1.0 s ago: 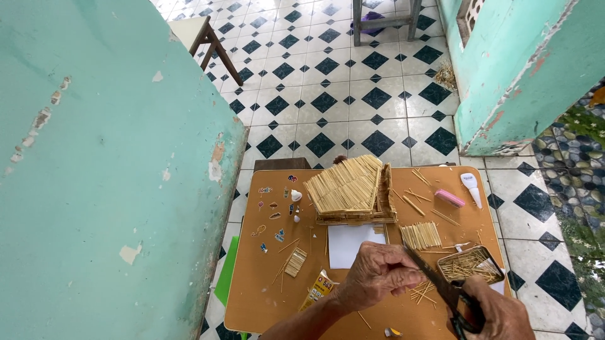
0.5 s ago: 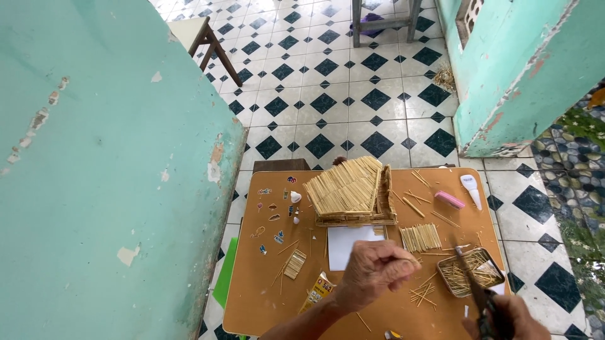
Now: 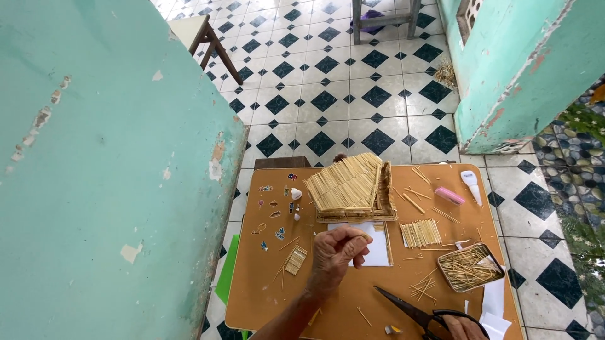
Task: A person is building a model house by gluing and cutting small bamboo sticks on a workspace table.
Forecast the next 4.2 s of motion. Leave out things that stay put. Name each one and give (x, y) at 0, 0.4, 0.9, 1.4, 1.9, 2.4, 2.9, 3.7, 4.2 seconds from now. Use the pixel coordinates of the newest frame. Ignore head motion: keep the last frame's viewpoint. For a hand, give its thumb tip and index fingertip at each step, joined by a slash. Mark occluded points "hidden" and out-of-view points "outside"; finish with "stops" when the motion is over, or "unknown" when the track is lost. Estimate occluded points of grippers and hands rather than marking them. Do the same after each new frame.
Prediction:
short cut bamboo stick: (366, 238) (359, 234) (364, 241) (386, 271) (393, 271) (384, 248) (383, 241) hidden hidden
left hand: (367, 240)/(370, 241) (359, 237)/(363, 238) (364, 242)/(368, 244) (385, 269)/(387, 274) (395, 272)/(394, 273) (382, 249)/(386, 249) (362, 243)/(371, 240) (368, 258)/(373, 245) (373, 248)/(373, 244)
right hand: (441, 333)/(440, 312) (440, 327)/(437, 308) (434, 327)/(437, 308) (432, 313)/(432, 297) (395, 275)/(397, 271) (389, 249)/(390, 252) (387, 237)/(389, 240) (381, 235)/(382, 236) (380, 233)/(383, 234)

